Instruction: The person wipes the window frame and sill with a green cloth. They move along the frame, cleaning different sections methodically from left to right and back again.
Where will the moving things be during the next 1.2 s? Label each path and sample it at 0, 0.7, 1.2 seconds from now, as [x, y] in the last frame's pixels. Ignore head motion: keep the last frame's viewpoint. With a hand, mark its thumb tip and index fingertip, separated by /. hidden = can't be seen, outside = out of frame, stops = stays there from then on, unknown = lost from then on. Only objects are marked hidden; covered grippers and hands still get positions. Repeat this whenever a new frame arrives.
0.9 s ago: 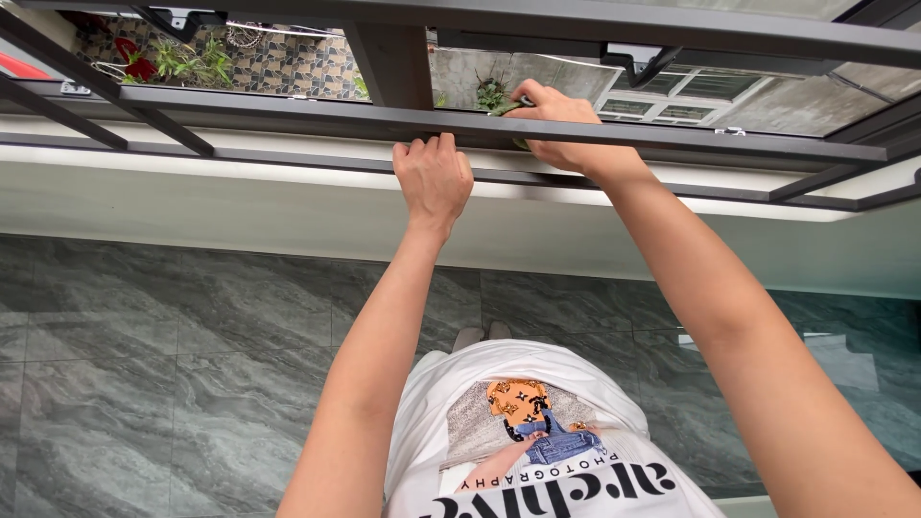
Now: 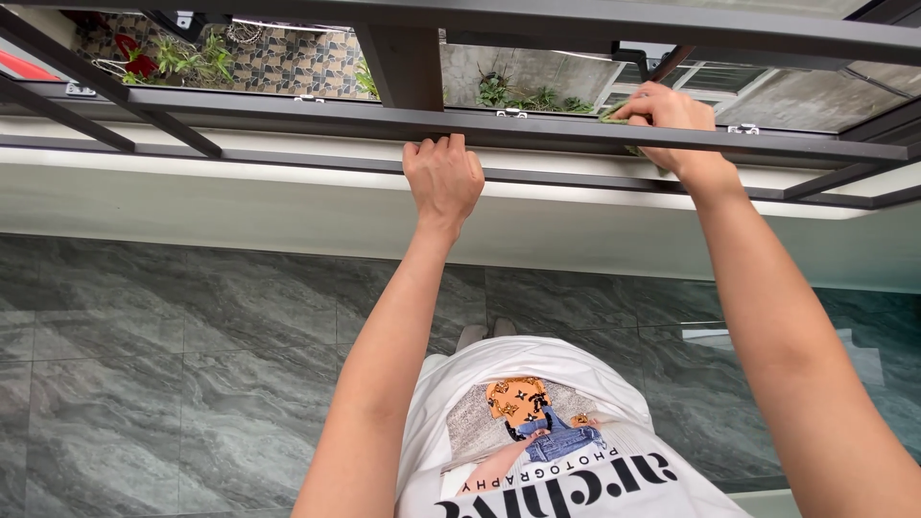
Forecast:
green cloth: [622, 117] [560, 100] [710, 108]
right hand: [640, 120]/[622, 119] [570, 111]/[555, 116] [727, 120]/[717, 114]

